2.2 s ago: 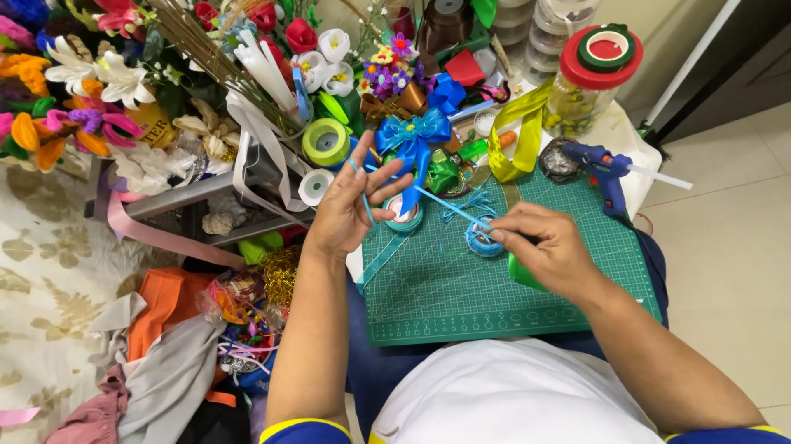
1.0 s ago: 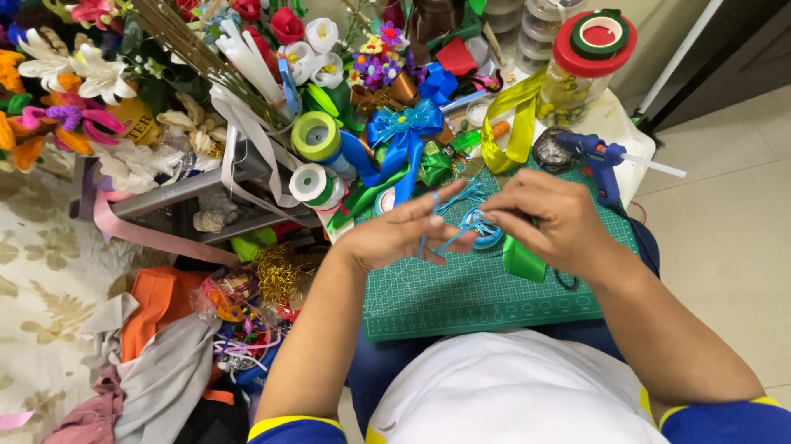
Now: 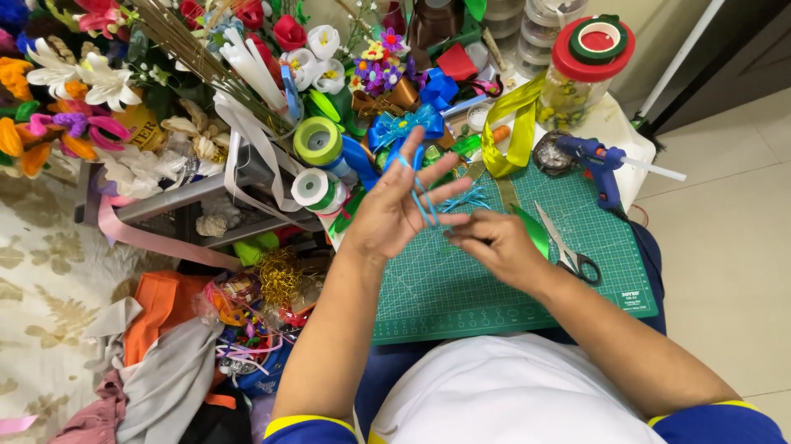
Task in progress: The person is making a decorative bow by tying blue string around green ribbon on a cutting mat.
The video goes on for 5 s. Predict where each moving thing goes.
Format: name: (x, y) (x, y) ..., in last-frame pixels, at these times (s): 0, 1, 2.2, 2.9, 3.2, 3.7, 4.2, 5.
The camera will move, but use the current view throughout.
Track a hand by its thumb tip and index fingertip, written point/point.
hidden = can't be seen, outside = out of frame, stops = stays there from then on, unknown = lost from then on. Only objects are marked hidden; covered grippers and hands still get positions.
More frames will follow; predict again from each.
thin light-blue ribbon string: (425, 207) (469, 263) (430, 222) (471, 272) (447, 236) (449, 223) (449, 223) (478, 213)
left hand: (411, 171)/(422, 131) (470, 273)/(504, 233) (432, 216)/(441, 170) (474, 268)/(498, 225) (442, 222)/(436, 187) (448, 213)/(431, 181) (448, 214)/(427, 188) (448, 231)/(458, 214)
right hand: (453, 239)/(449, 238) (474, 193)/(468, 199) (466, 253)/(457, 253) (455, 182)/(452, 171) (473, 218)/(472, 212) (453, 237)/(458, 230) (460, 231)/(461, 229) (488, 214)/(487, 213)

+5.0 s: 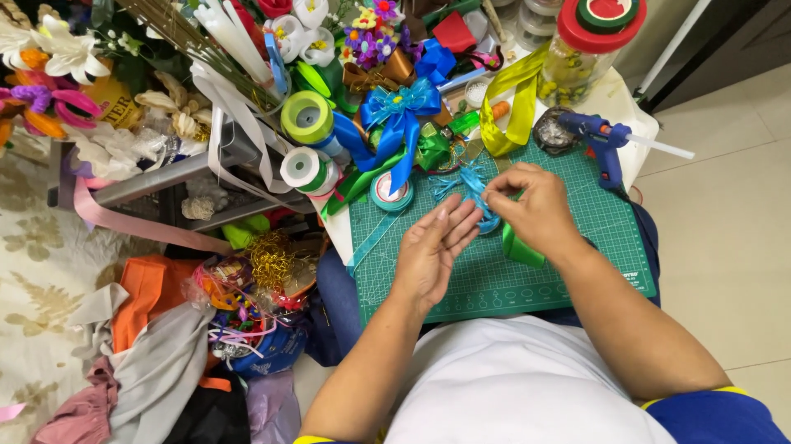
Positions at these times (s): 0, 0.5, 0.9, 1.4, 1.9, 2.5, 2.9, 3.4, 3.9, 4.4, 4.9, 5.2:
thin light-blue ribbon string: (477, 195) (484, 200) (483, 210) (482, 206) (482, 203) (477, 192) (475, 193) (471, 195) (459, 223) (467, 224) (471, 224) (471, 217)
left hand: (445, 214)/(455, 196) (469, 212)/(471, 196) (479, 212)/(484, 201) (482, 207)/(482, 210) (480, 204)/(484, 206) (485, 197)/(490, 199) (480, 201)/(485, 202) (475, 200)/(483, 198) (470, 218)/(477, 221) (470, 229)/(465, 242) (473, 225)/(470, 237) (474, 219)/(473, 220)
right hand: (487, 196)/(486, 194) (500, 194)/(496, 192) (501, 201)/(497, 199) (491, 206)/(487, 206) (490, 203)/(487, 203) (489, 195)/(491, 196) (481, 198)/(483, 201) (476, 205)/(482, 209) (468, 234)/(441, 195) (474, 234)/(469, 226) (480, 221)/(479, 219) (479, 215)/(477, 214)

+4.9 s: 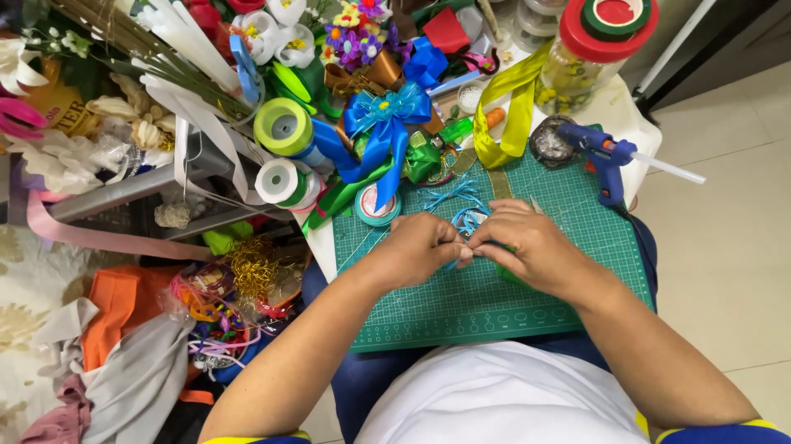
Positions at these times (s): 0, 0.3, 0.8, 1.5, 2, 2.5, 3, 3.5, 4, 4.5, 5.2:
thin light-blue ribbon string: (462, 250) (462, 243) (462, 236) (457, 239) (457, 240) (470, 233) (432, 204) (406, 187) (383, 180) (399, 183) (424, 195)
black-handled scissors: (568, 267) (568, 267) (568, 267) (568, 267) (568, 267) (568, 267) (568, 267) (565, 257) (601, 275) (524, 292) (513, 278)
left hand: (465, 250)/(462, 263) (466, 245)/(465, 245) (472, 240)/(469, 222) (462, 240)/(463, 239) (461, 244)/(459, 240) (468, 235)/(469, 237) (425, 211)/(432, 211) (397, 194)/(401, 198) (378, 177)/(381, 178) (398, 186)/(401, 188) (417, 204)/(421, 207)
right hand: (473, 250)/(471, 248) (471, 241)/(469, 240) (473, 235)/(473, 235) (467, 237)/(466, 236) (463, 237)/(465, 238) (489, 238)/(485, 222) (576, 238)/(571, 234) (574, 289)/(592, 285) (610, 303)/(621, 290) (540, 321)/(510, 329) (521, 295)/(511, 314)

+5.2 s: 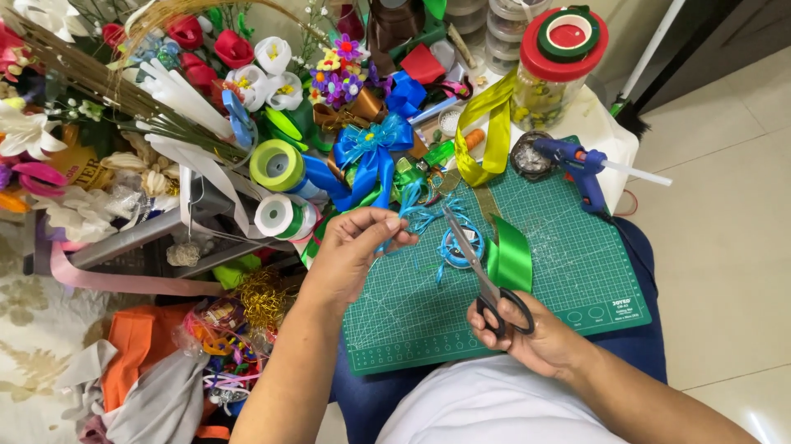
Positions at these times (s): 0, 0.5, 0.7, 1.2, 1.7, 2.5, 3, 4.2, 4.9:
thin light-blue ribbon string: (403, 213) (360, 229) (365, 239) (406, 264) (408, 276) (453, 264) (473, 263) (468, 264) (466, 265)
black-handled scissors: (487, 285) (584, 272) (572, 265) stops
left hand: (397, 223)/(401, 225) (354, 233)/(360, 237) (361, 246)/(367, 248) (402, 276)/(409, 275) (405, 287)/(411, 288) (453, 269)/(458, 268) (468, 275)/(473, 274) (460, 273)/(466, 271) (458, 273)/(465, 272)
right hand: (505, 301)/(500, 322) (576, 296)/(611, 310) (565, 293)/(588, 291) (512, 215)/(515, 214) (512, 211)/(517, 214) (474, 290)/(473, 285) (477, 289)/(475, 285) (474, 285)/(471, 279) (474, 286)/(468, 279)

